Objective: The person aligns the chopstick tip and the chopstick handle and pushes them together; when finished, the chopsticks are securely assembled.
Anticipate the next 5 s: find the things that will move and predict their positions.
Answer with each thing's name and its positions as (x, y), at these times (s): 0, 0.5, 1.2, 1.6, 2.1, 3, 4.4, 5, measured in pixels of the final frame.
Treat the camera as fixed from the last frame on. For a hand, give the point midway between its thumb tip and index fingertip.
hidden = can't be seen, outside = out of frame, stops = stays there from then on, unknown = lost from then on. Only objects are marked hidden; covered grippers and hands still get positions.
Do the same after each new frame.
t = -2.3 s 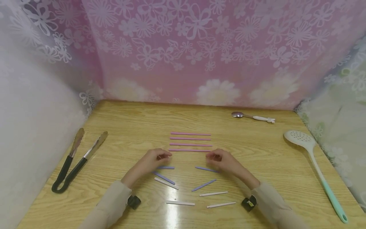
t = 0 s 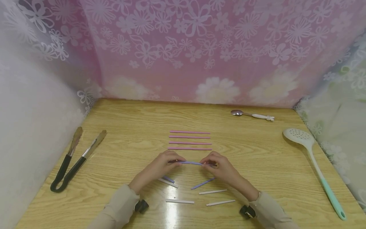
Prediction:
blue chopstick handle: (180, 162) (180, 164) (181, 164) (182, 165) (180, 163) (179, 156) stops
blue chopstick tip: (201, 164) (201, 164) (201, 164) (201, 164) (201, 163) (201, 157) stops
left hand: (188, 163) (188, 164) (189, 165) (188, 165) (186, 163) (181, 155) (180, 155) (172, 161)
right hand: (205, 165) (204, 165) (203, 166) (202, 166) (206, 164) (206, 159) (207, 155) (208, 164)

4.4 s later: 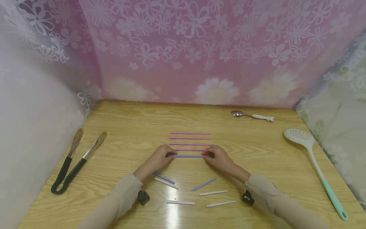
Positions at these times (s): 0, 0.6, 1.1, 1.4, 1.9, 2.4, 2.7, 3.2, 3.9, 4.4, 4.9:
blue chopstick handle: (165, 178) (165, 178) (165, 178) (164, 178) (166, 176) (175, 169) (177, 167) (179, 167) stops
blue chopstick tip: (204, 184) (204, 184) (204, 184) (204, 184) (204, 184) (200, 172) (200, 170) (201, 169) stops
left hand: (180, 156) (172, 162) (168, 174) (168, 176) (169, 175) (178, 168) (180, 168) (181, 167) (185, 168) (187, 166) (187, 166)
right hand: (207, 156) (209, 165) (207, 183) (207, 186) (208, 185) (206, 174) (205, 171) (206, 171) (204, 170) (204, 168) (206, 168)

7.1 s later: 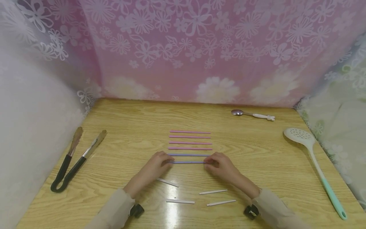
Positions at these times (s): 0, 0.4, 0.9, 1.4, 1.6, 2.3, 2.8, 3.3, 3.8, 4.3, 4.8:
white chopstick handle: (167, 183) (167, 183) (167, 182) (168, 182) (172, 178) (179, 176) (179, 175) (180, 175) (181, 176) (180, 172) (179, 169)
white chopstick tip: (213, 191) (213, 191) (213, 191) (211, 190) (209, 183) (204, 178) (203, 176) (203, 176) (203, 177) (203, 173) (203, 170)
left hand: (177, 163) (173, 171) (173, 182) (173, 180) (177, 178) (182, 177) (184, 176) (185, 176) (185, 176) (183, 172) (179, 169)
right hand: (208, 164) (211, 180) (214, 192) (213, 190) (210, 184) (204, 179) (204, 178) (204, 177) (204, 178) (209, 174) (209, 171)

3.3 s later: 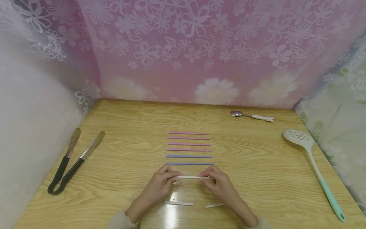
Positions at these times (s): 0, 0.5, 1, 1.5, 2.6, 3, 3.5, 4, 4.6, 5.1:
white chopstick handle: (179, 204) (179, 204) (179, 204) (179, 204) (179, 204) (179, 204) (179, 204) (179, 204) (183, 197) (183, 193)
white chopstick tip: (218, 205) (218, 205) (218, 205) (218, 205) (218, 205) (218, 205) (218, 205) (219, 205) (212, 198) (209, 195)
left hand: (184, 178) (184, 178) (182, 174) (177, 170) (178, 171) (180, 183) (183, 201) (185, 204) (188, 199) (188, 194)
right hand: (203, 179) (203, 180) (208, 175) (207, 172) (207, 171) (208, 183) (214, 203) (216, 206) (210, 197) (207, 194)

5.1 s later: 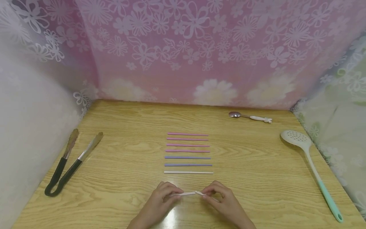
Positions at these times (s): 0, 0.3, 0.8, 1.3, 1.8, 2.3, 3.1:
white chopstick handle: (181, 194) (181, 193) (181, 195) (182, 193) (183, 189) (178, 180) (178, 180)
white chopstick tip: (208, 196) (208, 196) (206, 194) (205, 194) (204, 190) (202, 183) (202, 181)
left hand: (186, 195) (186, 194) (187, 195) (188, 193) (188, 189) (183, 180) (182, 180)
right hand: (205, 195) (206, 194) (206, 196) (203, 196) (202, 191) (204, 184) (206, 182)

